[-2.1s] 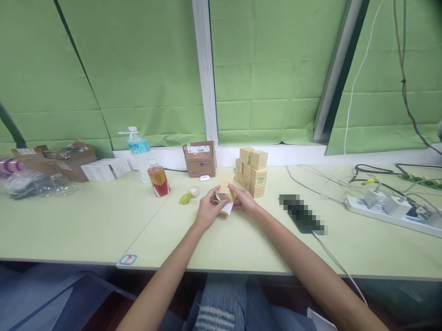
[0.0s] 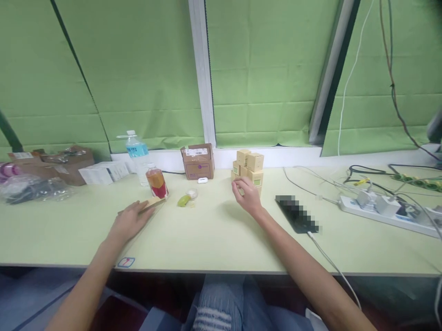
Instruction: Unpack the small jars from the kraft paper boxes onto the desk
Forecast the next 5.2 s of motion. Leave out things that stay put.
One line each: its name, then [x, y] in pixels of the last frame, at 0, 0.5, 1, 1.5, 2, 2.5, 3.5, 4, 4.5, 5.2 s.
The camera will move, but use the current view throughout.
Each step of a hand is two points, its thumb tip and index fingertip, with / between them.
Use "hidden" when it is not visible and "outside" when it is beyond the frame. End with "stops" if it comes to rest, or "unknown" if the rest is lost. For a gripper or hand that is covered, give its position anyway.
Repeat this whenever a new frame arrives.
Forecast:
small kraft paper box: [254, 162] [254, 162] [238, 178] [222, 193] [220, 198] [224, 200] [227, 200] [230, 197] [230, 197] [232, 194]
left hand: [151, 207]/[146, 201] [221, 192]/[222, 189] [222, 196]/[223, 194] [213, 190]/[212, 183] [224, 197]/[219, 190] [223, 203]/[222, 191] [225, 200]/[224, 194] [216, 205]/[228, 201] [223, 201]/[227, 200] [205, 189]/[207, 190]
right hand: [234, 184]/[231, 188] [249, 172]/[268, 158] unknown

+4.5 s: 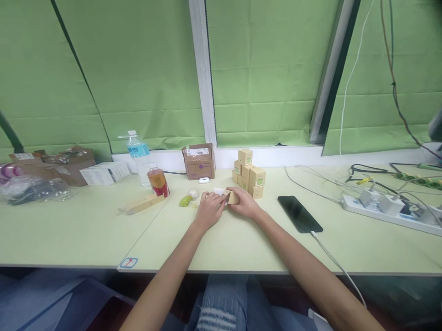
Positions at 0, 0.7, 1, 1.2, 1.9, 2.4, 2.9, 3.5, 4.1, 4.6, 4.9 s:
small kraft paper box: [232, 197] [233, 193] [232, 194] [233, 194] [243, 195] stops
small green pouch: hidden [212, 190] [214, 195] [210, 194] [216, 202] [224, 195] [220, 196] [219, 195] [217, 193] [205, 192] [207, 193]
left hand: [225, 201]/[229, 199] [206, 189]/[209, 190] [209, 192]/[210, 194] [205, 191]/[206, 194] [216, 197]/[215, 200] [225, 197]/[224, 194] [223, 197]/[223, 198] [222, 196]/[224, 200] [217, 190]/[220, 191] [206, 187]/[203, 188] [209, 189]/[207, 189]
right hand: [230, 205]/[225, 190] [232, 201]/[232, 185] [235, 200]/[232, 186] [234, 201]/[232, 188] [217, 209]/[212, 193] [224, 201]/[221, 186] [223, 201]/[216, 192] [223, 201]/[217, 192] [221, 197]/[218, 188] [226, 192]/[222, 186] [224, 196]/[221, 182]

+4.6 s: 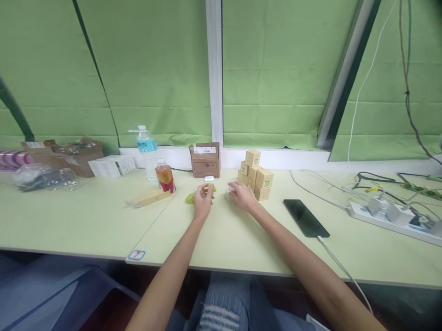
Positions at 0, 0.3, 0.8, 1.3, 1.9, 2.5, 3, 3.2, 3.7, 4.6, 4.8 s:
small jar with white lid: [229, 190] [228, 191] [219, 201] stops
small green pouch: [212, 190] [213, 191] [213, 189] [221, 189] [226, 188] [224, 191] [224, 190] [225, 188] [227, 188] [225, 192] [225, 192]
left hand: [213, 185]/[209, 186] [216, 187]/[213, 187] [217, 187]/[213, 186] [221, 187]/[216, 188] [220, 186]/[221, 187] [220, 188]/[221, 189] [219, 187]/[220, 187] [220, 186]/[221, 187] [222, 187]/[222, 189] [220, 188]/[221, 192] [221, 188]/[221, 195]
right hand: [232, 192]/[228, 185] [229, 195]/[227, 181] [233, 201]/[221, 189] [226, 195]/[221, 182] [225, 194]/[223, 182] [223, 196]/[220, 185] [222, 195]/[220, 183] [224, 194]/[220, 182] [226, 193]/[221, 183] [223, 197]/[220, 185] [223, 197]/[220, 185]

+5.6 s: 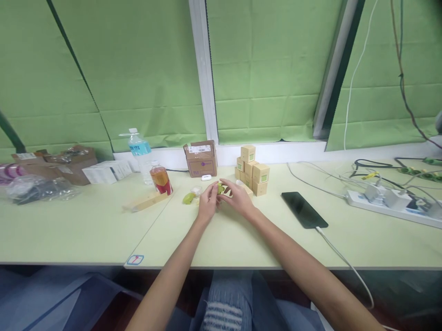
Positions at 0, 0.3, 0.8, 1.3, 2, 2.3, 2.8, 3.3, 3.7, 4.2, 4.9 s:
small kraft paper box: [247, 191] [247, 191] [247, 191] [247, 191] [247, 191] [247, 191] [247, 191] [247, 190] [237, 190] [215, 188] [225, 195]
small jar with white lid: hidden hidden hidden [209, 195] [209, 193] [206, 190] [207, 190] [203, 190] stops
small green pouch: [220, 188] [214, 189] [218, 189] [170, 193] [178, 197] [180, 200] [184, 205] stops
left hand: [217, 185]/[221, 183] [211, 182]/[217, 188] [216, 184]/[220, 185] [172, 186]/[171, 184] [186, 189]/[182, 199] [190, 190]/[188, 195] [215, 197]/[213, 194] [209, 195]/[213, 194] [231, 202]/[230, 185] [215, 186]/[208, 181] [225, 195]/[224, 189]
right hand: [219, 194]/[218, 181] [218, 192]/[215, 188] [220, 192]/[219, 193] [208, 199]/[208, 202] [214, 205]/[211, 202] [219, 200]/[220, 205] [226, 196]/[218, 197] [242, 194]/[243, 187] [230, 184]/[235, 183] [221, 199]/[217, 184] [221, 202]/[222, 191]

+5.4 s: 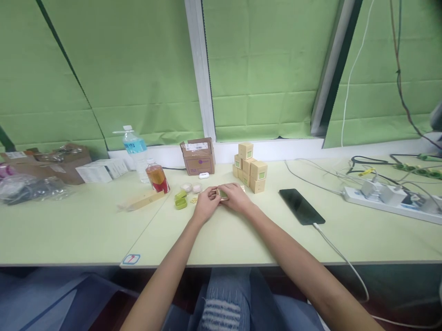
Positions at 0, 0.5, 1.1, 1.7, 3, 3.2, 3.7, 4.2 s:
small kraft paper box: [222, 194] [222, 194] [224, 192] [224, 194] [201, 180] [157, 174] [144, 188] [158, 202]
left hand: [222, 196]/[221, 188] [222, 195]/[222, 188] [219, 192]/[218, 184] [220, 196]/[223, 200] [198, 180]/[196, 183] [154, 184]/[154, 178] [137, 191]/[140, 190] [163, 206]/[159, 209]
right hand: [218, 202]/[215, 190] [219, 201]/[217, 190] [221, 199]/[219, 187] [222, 200]/[219, 188] [226, 179]/[224, 180] [228, 184]/[227, 189] [225, 188]/[227, 195] [224, 191]/[226, 198]

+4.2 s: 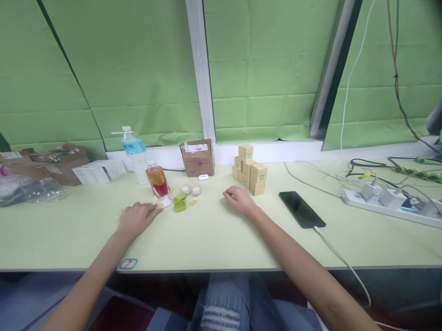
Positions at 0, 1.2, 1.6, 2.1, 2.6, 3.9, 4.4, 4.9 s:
small kraft paper box: [245, 152] [245, 152] [245, 151] [218, 180] [235, 193] [230, 190] stops
left hand: [162, 208]/[158, 211] [238, 195]/[241, 192] [228, 193]/[233, 189] [214, 186]/[214, 176] [233, 192]/[228, 183] [217, 187]/[220, 180] [224, 192]/[226, 195] [225, 195]/[226, 195]
right hand: [225, 193]/[226, 200] [253, 166]/[267, 156] [241, 154]/[252, 150] [222, 179]/[220, 171] unknown

